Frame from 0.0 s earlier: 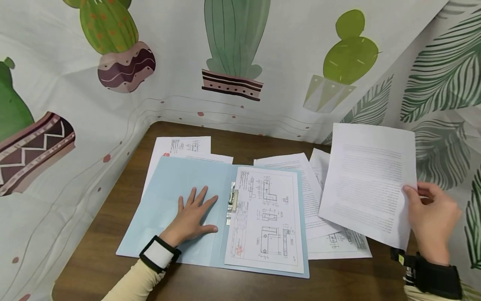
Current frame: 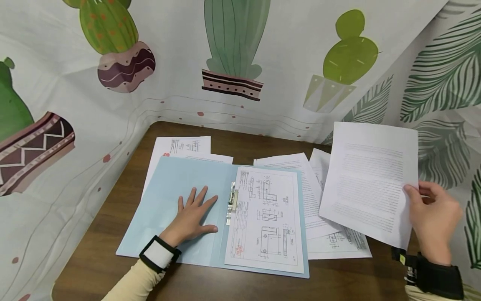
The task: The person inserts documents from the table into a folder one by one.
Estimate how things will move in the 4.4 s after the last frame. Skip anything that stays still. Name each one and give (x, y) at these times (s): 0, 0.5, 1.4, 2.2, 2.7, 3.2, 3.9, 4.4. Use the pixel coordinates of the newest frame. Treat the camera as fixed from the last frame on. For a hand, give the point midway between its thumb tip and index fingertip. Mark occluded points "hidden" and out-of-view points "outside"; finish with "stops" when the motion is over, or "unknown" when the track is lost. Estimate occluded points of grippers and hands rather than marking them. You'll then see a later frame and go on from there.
white sheet of printed text: (370, 182) (367, 179) (306, 195) (276, 211) (268, 215) stops
right hand: (408, 185) (405, 184) (333, 194) (301, 208) (293, 210) (293, 211) (291, 211) (293, 208)

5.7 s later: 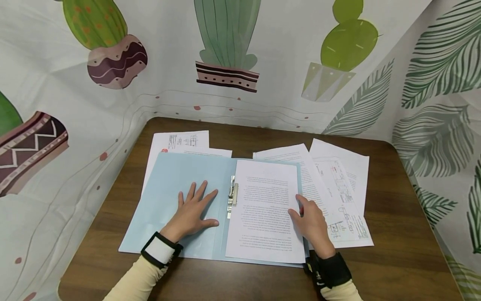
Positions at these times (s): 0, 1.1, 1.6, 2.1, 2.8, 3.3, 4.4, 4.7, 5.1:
right hand: (290, 203) (298, 195) (325, 186) (352, 185) (368, 187) (366, 188) (360, 187) stops

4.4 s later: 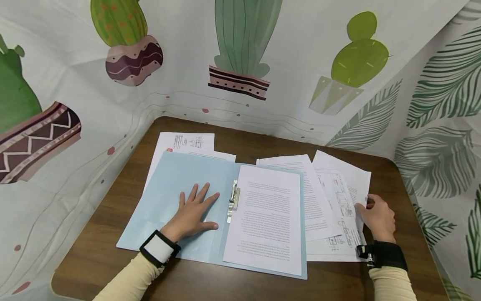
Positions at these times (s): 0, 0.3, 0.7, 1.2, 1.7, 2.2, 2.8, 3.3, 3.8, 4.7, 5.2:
white sheet of printed text with wide blank margin: (350, 180) (350, 179) (350, 180) (352, 179) (352, 179) (353, 178) (367, 190) (387, 181) (411, 177) (418, 174) (392, 175)
right hand: (361, 200) (360, 201) (359, 201) (362, 200) (361, 205) (367, 204) (398, 196) (427, 186) (457, 187) (465, 184) (432, 187)

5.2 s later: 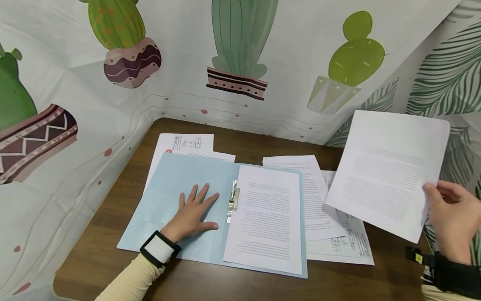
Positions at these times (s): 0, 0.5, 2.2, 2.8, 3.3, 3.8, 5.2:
white sheet of printed text with wide blank margin: (390, 173) (354, 182) (286, 207) (271, 212) (269, 213) (269, 215) (267, 218)
right hand: (431, 184) (389, 188) (313, 207) (300, 211) (298, 212) stops

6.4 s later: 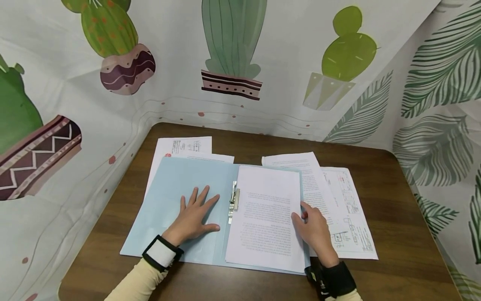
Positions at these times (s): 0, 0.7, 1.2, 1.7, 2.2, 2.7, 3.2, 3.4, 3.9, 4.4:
right hand: (294, 207) (295, 207) (296, 207) (308, 196) (333, 185) (350, 183) (360, 182) (363, 182) (368, 184) (368, 184)

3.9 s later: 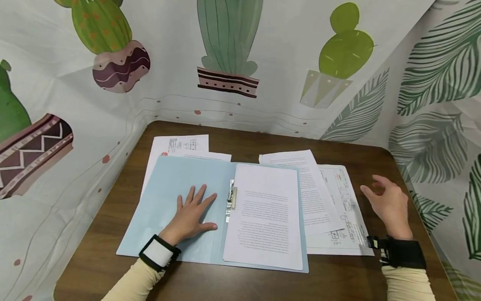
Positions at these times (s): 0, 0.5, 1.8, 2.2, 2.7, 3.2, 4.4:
right hand: (365, 181) (365, 181) (346, 180) (339, 181) (332, 181) (329, 182) (322, 183)

